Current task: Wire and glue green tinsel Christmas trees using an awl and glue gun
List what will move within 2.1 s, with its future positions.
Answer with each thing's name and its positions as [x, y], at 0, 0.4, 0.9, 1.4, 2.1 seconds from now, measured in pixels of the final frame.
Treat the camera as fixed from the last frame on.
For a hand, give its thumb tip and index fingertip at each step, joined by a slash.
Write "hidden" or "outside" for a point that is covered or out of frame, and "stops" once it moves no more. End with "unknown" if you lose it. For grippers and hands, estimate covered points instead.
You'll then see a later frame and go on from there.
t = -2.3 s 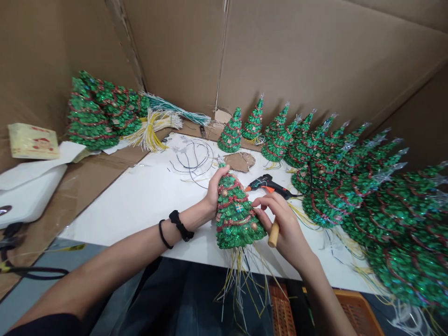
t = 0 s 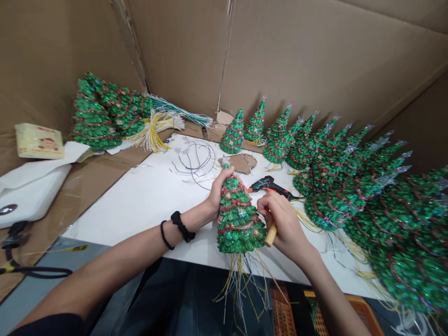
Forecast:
small green Christmas tree with trailing wires: [236, 218] [236, 218] [236, 217] [236, 218] [229, 204]
wooden-handled awl: [272, 232] [272, 232] [275, 232] [272, 231] [299, 243]
left hand: [233, 168]/[239, 186] [234, 167]/[240, 186] [233, 167]/[238, 186] [233, 166]/[238, 187] [226, 161]/[231, 179]
right hand: [264, 213]/[262, 218] [264, 211]/[263, 218] [261, 212]/[256, 214] [259, 209]/[255, 215] [276, 218]/[277, 230]

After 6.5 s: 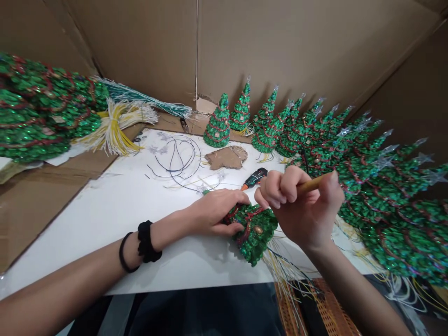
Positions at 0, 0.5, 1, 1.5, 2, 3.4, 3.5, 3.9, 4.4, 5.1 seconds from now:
wooden-handled awl: [302, 189] [310, 205] [324, 227] [319, 215] [303, 196] [299, 191] [299, 190] [304, 202] [305, 204] [317, 236]
right hand: [335, 167]/[299, 207] [298, 196]/[273, 218] [301, 213]/[278, 230] [325, 203]/[285, 225] [295, 181]/[274, 215] [291, 173]/[275, 208] [290, 174]/[273, 208] [292, 184]/[275, 218] [294, 189]/[273, 217] [318, 227]/[280, 231]

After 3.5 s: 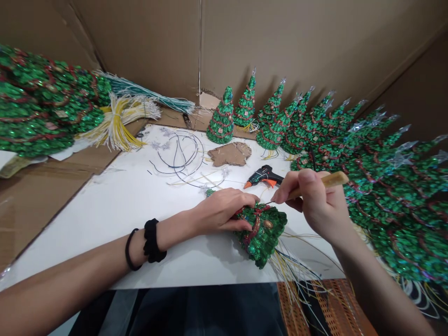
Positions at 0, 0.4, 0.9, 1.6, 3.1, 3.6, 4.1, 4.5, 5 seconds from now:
wooden-handled awl: [308, 189] [314, 201] [314, 203] [326, 237] [315, 262] [312, 263] [290, 248] [305, 253] [332, 250]
left hand: [252, 233]/[253, 211] [253, 230]/[255, 208] [254, 229]/[256, 207] [254, 233]/[257, 205] [256, 234]/[260, 209] [256, 234]/[260, 209] [254, 228]/[256, 207] [259, 218]/[263, 204] [260, 204]/[260, 209]
right hand: [299, 170]/[279, 207] [302, 181]/[280, 217] [303, 187]/[278, 216] [327, 228]/[286, 230] [320, 269]/[289, 268] [318, 275]/[284, 265] [285, 258]/[274, 262] [310, 280]/[284, 265] [320, 244]/[312, 266]

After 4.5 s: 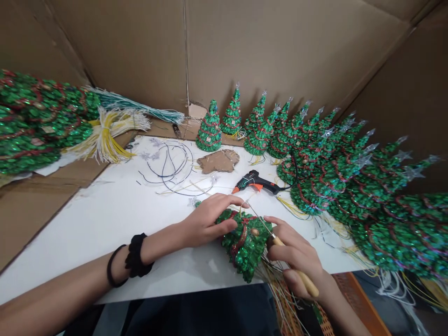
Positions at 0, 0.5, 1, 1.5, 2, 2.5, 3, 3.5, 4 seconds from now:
small green Christmas tree with trailing wires: [242, 239] [244, 239] [240, 236] [239, 235] [241, 233] [241, 234] [241, 233] [240, 236] [242, 225]
wooden-handled awl: [284, 252] [303, 247] [328, 256] [289, 272] [284, 270] [271, 260] [266, 255] [334, 299] outside
left hand: [241, 223]/[248, 209] [244, 209]/[245, 213] [238, 202]/[238, 205] [237, 204]/[235, 204] [240, 202]/[232, 204] [241, 204]/[233, 206] [239, 205]/[235, 207] [237, 207]/[237, 208] [267, 272]/[278, 264]
right hand: [287, 277]/[267, 265] [292, 242]/[288, 264] [313, 241]/[302, 220] [273, 249]/[266, 243] [272, 249]/[262, 247] [257, 241]/[251, 242] [259, 235]/[254, 244] [305, 277]/[302, 293] [292, 321]/outside

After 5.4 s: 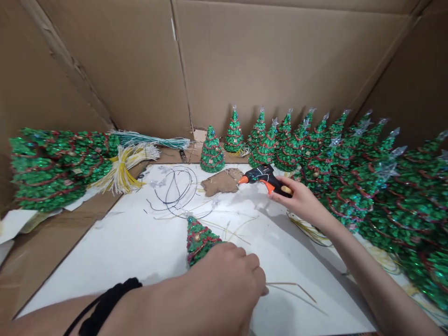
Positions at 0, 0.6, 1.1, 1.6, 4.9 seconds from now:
small green Christmas tree with trailing wires: [202, 243] [197, 255] [209, 243] [209, 241] [214, 252]
wooden-handled awl: [286, 189] [291, 195] [295, 210] [302, 217] [295, 223]
black and orange glue gun: [263, 177] [269, 192] [269, 204] [273, 206] [266, 213]
left hand: [253, 292]/[251, 299] [257, 284]/[251, 262] [256, 272]/[255, 266] [255, 274]/[254, 269] unknown
right hand: [268, 193]/[268, 181] [275, 206]/[280, 205] [270, 208]/[277, 211] [274, 209]/[274, 207] [274, 211]/[269, 213]

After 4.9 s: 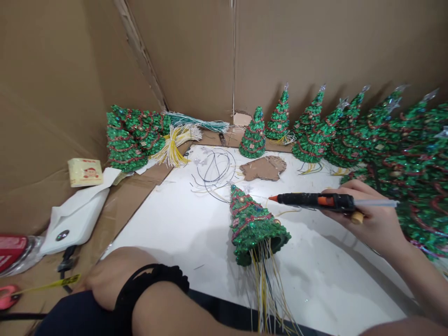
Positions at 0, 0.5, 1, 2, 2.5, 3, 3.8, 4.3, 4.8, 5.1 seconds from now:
black and orange glue gun: [316, 201] [320, 200] [340, 200] [320, 193] [315, 194] stops
right hand: [327, 201]/[321, 201] [329, 201]/[323, 202] [323, 202]/[322, 202] [323, 198]/[326, 196] stops

